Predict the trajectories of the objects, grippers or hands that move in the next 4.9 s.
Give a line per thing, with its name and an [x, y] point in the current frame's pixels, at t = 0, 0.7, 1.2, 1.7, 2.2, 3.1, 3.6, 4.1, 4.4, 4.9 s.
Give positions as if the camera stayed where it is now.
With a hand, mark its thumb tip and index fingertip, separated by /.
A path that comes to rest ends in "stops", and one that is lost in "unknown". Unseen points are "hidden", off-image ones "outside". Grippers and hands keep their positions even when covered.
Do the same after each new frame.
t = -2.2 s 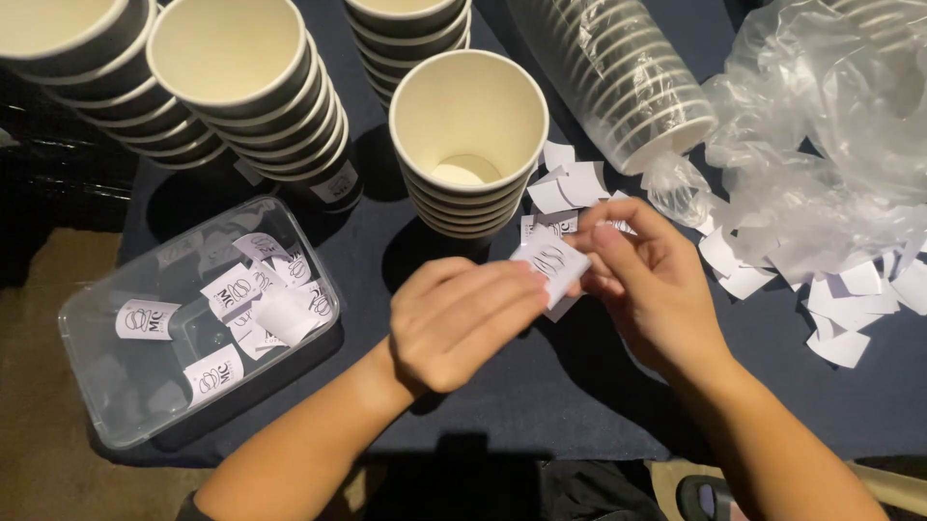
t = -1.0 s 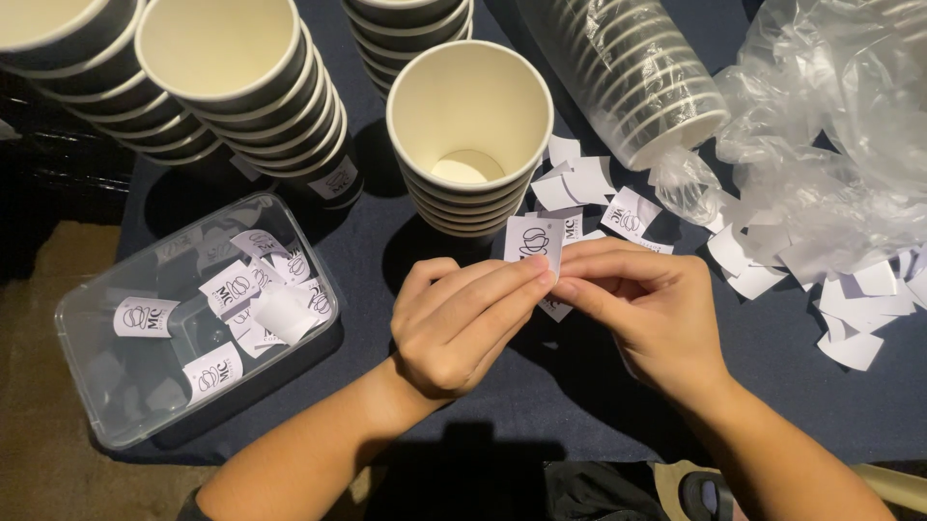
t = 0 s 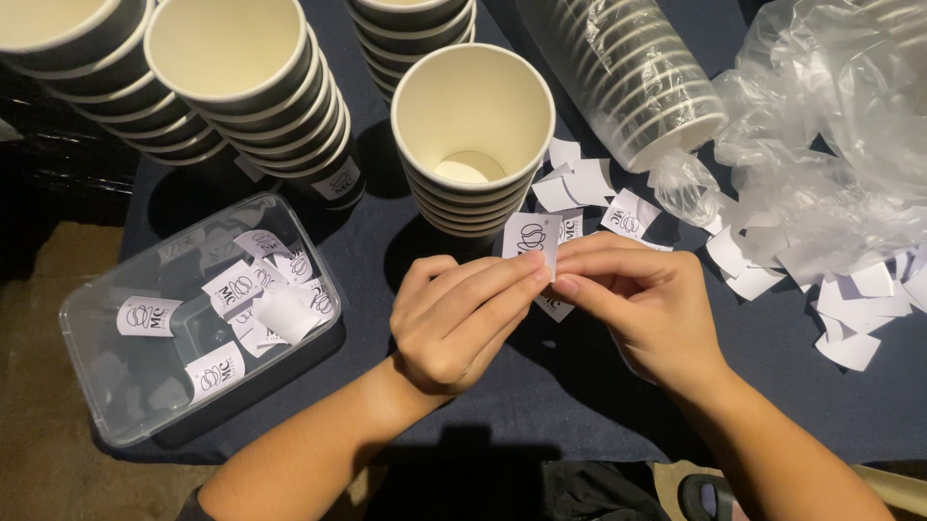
stack of black paper cups: [471, 151] [471, 151] [471, 151] [471, 151] [471, 151] [494, 154] [529, 235] [485, 196] [490, 169] [508, 177]
white MC logo sticker: [530, 243] [533, 242] [553, 243] [518, 223] [543, 249] [635, 190] [611, 202] [591, 212] [604, 260] [549, 270]
left hand: [525, 292]/[544, 270] [529, 292]/[545, 269] [560, 280]/[550, 265] [509, 255]/[500, 260] [536, 311]/[553, 307] [528, 251]/[454, 170] [479, 341]/[511, 263] [490, 300]/[500, 227] [483, 232]/[495, 175] [492, 238]/[512, 188]
right hand: [556, 285]/[550, 272] [558, 285]/[553, 277] [559, 280]/[556, 270] [611, 196]/[597, 181] [606, 254]/[580, 259] [669, 240]/[682, 211] [600, 247]/[650, 150] [611, 219]/[612, 222] [638, 257]/[623, 259] [579, 272]/[573, 275]

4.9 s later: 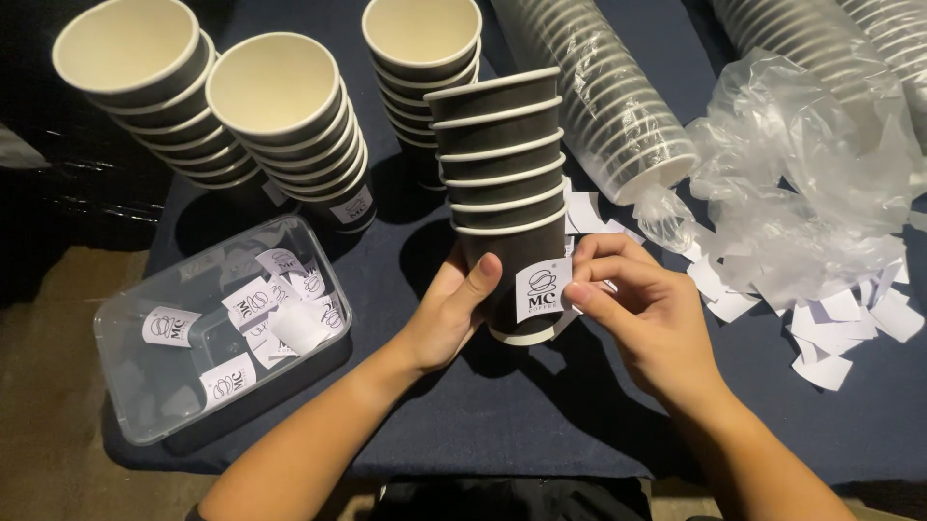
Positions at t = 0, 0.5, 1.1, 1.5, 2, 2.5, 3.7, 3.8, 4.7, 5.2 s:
stack of black paper cups: [507, 205] [514, 210] [530, 223] [509, 218] [513, 212] [625, 286] [608, 208] [582, 204] [452, 179] [452, 179]
white MC logo sticker: [543, 288] [546, 292] [567, 302] [517, 300] [536, 287] hidden hidden hidden hidden hidden
white MC logo sticker: hidden hidden hidden hidden hidden hidden hidden hidden [555, 292] [539, 264]
left hand: [492, 258]/[511, 216] [501, 271]/[518, 227] [518, 283]/[552, 245] [469, 257]/[533, 239] [560, 325]/[535, 235] [563, 398]/[562, 279] [566, 369]/[498, 207] [558, 329]/[529, 238] [551, 311]/[549, 283] [529, 286]/[534, 281]
right hand: [570, 289]/[564, 292] [568, 288]/[575, 293] [539, 301]/[602, 269] [553, 305]/[575, 292] [553, 295]/[586, 283] [595, 359]/[618, 290] [607, 313]/[610, 201] [605, 282]/[627, 194] [578, 290]/[566, 284] [548, 289]/[553, 282]

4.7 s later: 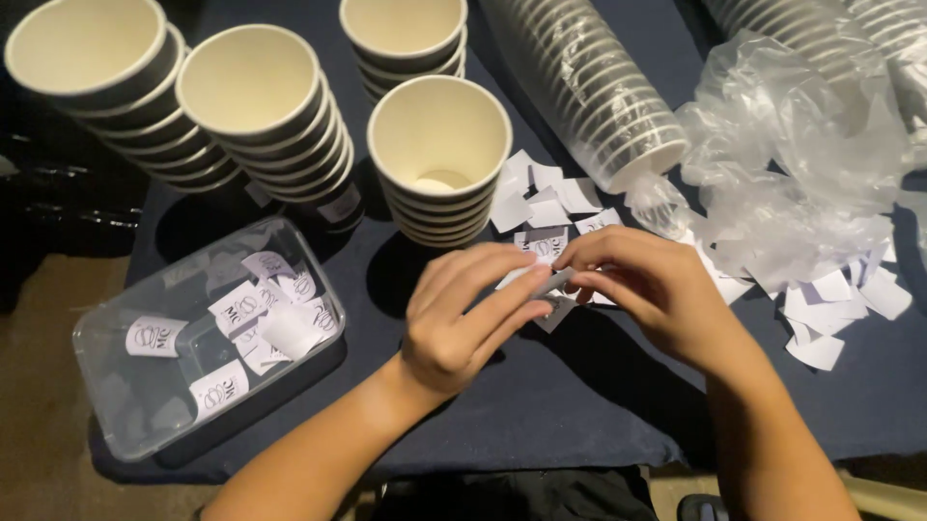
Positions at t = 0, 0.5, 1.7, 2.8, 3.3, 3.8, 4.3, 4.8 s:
stack of black paper cups: [439, 171] [439, 171] [439, 171] [439, 171] [439, 171] [443, 171] [487, 166] [510, 171]
white MC logo sticker: [550, 282] [533, 254] [524, 248] [493, 250] [517, 282] [598, 229] [555, 288] [560, 303]
black paper cup: hidden hidden hidden hidden hidden hidden [489, 254] [508, 279]
left hand: [546, 301]/[544, 273] [524, 277]/[529, 272] [521, 284]/[532, 276] [486, 261]/[481, 272] [506, 293]/[493, 303] [483, 238]/[382, 181] [507, 263]/[467, 190] [511, 296]/[492, 204]
right hand: [573, 279]/[561, 274] [543, 279]/[547, 272] [545, 277]/[541, 273] [584, 212]/[583, 213] [505, 301]/[518, 290] [601, 232]/[599, 225] [563, 274]/[556, 289] [566, 279]/[562, 288]

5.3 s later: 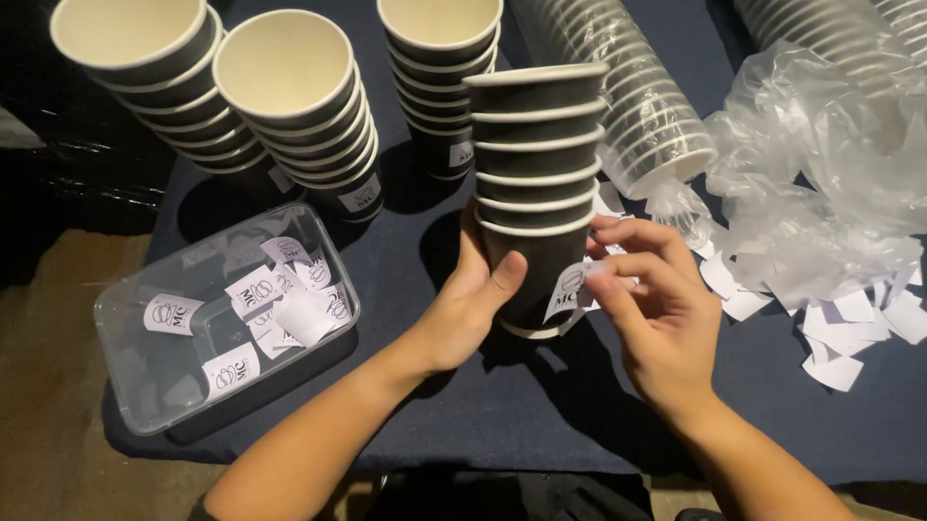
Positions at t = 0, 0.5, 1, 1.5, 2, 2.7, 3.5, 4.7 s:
stack of black paper cups: [536, 195] [534, 196] [535, 201] [540, 218] [535, 193] [730, 238] [569, 286] [455, 166]
white MC logo sticker: [569, 289] [558, 287] [562, 289] [553, 298] [551, 273] [586, 373] hidden hidden
black paper cup: [533, 279] [535, 279] [537, 284] [545, 298] [539, 274] [587, 341] [573, 192] [456, 132]
left hand: [514, 253]/[497, 183] [510, 249]/[488, 182] [514, 259]/[488, 188] [534, 290]/[492, 208] [548, 285]/[480, 187] [579, 402]/[568, 215] [569, 311]/[453, 103] [563, 283]/[561, 254]
right hand: [595, 277]/[588, 283] [582, 274]/[581, 282] [573, 276]/[586, 286] [603, 261]/[607, 253] [584, 271]/[595, 267] [721, 301]/[687, 182] [575, 353]/[600, 204] [624, 270]/[608, 255]

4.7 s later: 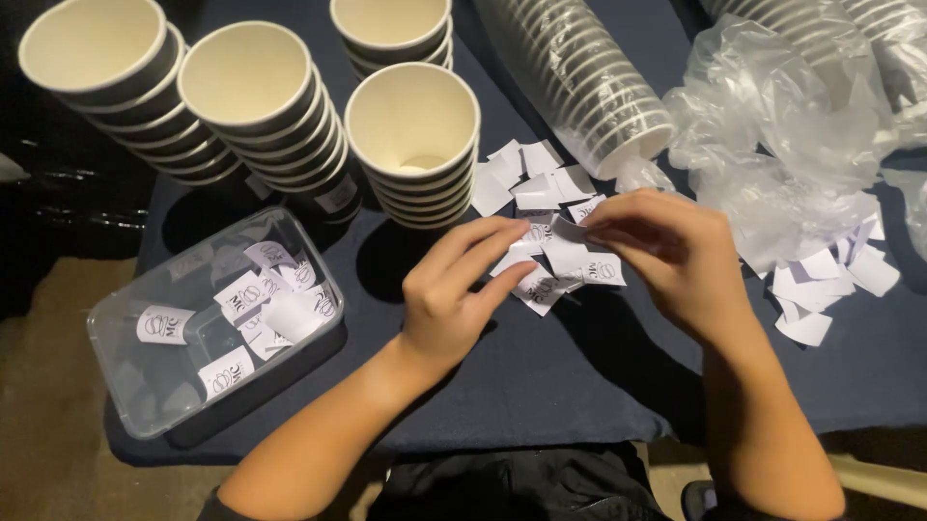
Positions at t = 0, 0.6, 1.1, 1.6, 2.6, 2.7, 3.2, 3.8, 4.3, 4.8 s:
stack of black paper cups: [416, 156] [416, 156] [416, 156] [416, 156] [416, 156] [416, 156] [416, 156] [469, 155] [514, 157] [517, 165]
white MC logo sticker: [587, 211] [516, 226] [515, 231] [514, 232] [599, 212] [594, 214] [562, 223] [549, 263] [558, 262] [543, 247]
black paper cup: [413, 123] [413, 123] [413, 123] [413, 123] [413, 123] [413, 123] [413, 123] [451, 51] [518, 30] [505, 55]
black paper cup: hidden hidden hidden hidden hidden hidden hidden [489, 243] [512, 236] [524, 244]
left hand: [536, 260]/[530, 232] [515, 265]/[528, 249] [513, 275]/[529, 254] [513, 266]/[530, 253] [500, 245]/[510, 237] [504, 248]/[513, 238] [482, 226]/[362, 186] [510, 246]/[480, 181] [470, 211]/[494, 171] [493, 228]/[487, 174]
right hand: [596, 245]/[578, 232] [533, 261]/[534, 252] [542, 263]/[541, 256] [534, 264]/[536, 255] [619, 210]/[609, 200] [604, 214]/[591, 195] [581, 217]/[581, 219] [558, 258]/[551, 268] [581, 253]/[583, 262] [570, 238]/[572, 248]

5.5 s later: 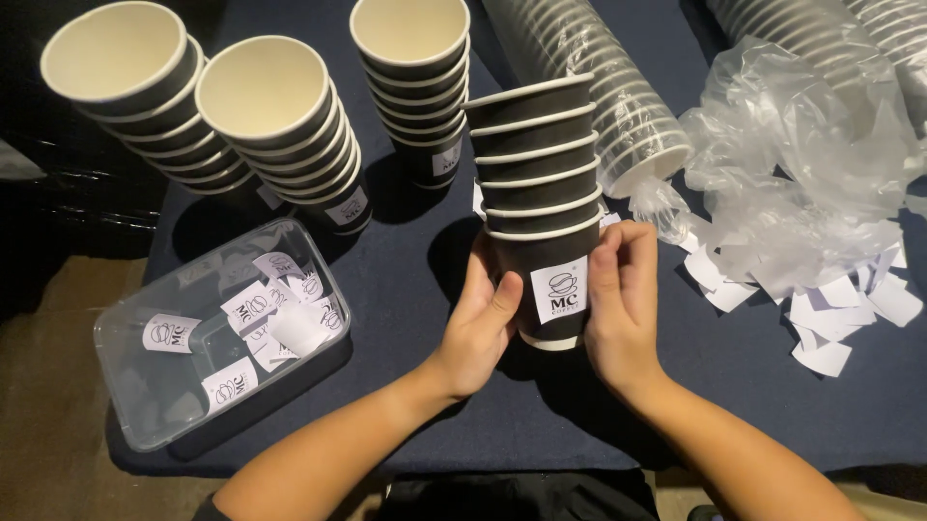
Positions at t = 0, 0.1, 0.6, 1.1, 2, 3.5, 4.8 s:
stack of black paper cups: [540, 210] [538, 212] [503, 195] [609, 227] [637, 242] [521, 164] [467, 172]
white MC logo sticker: [561, 289] [557, 292] [505, 281] [550, 331] [429, 209] hidden hidden
black paper cup: [530, 104] [528, 106] [493, 76] [659, 186] [612, 124] hidden hidden
black paper cup: [549, 289] [547, 292] [513, 279] [541, 298] [381, 168] [535, 102] [470, 139]
left hand: [518, 271]/[511, 206] [520, 274]/[516, 210] [467, 268]/[479, 221] [563, 344]/[520, 197] [449, 243]/[397, 192] [530, 281]/[464, 203] [529, 276]/[545, 272]
right hand: [605, 247]/[608, 255] [594, 252]/[607, 254] [557, 280]/[568, 263] [576, 303]/[604, 206] [644, 286]/[566, 207] [562, 274]/[570, 187] [567, 244]/[568, 205]

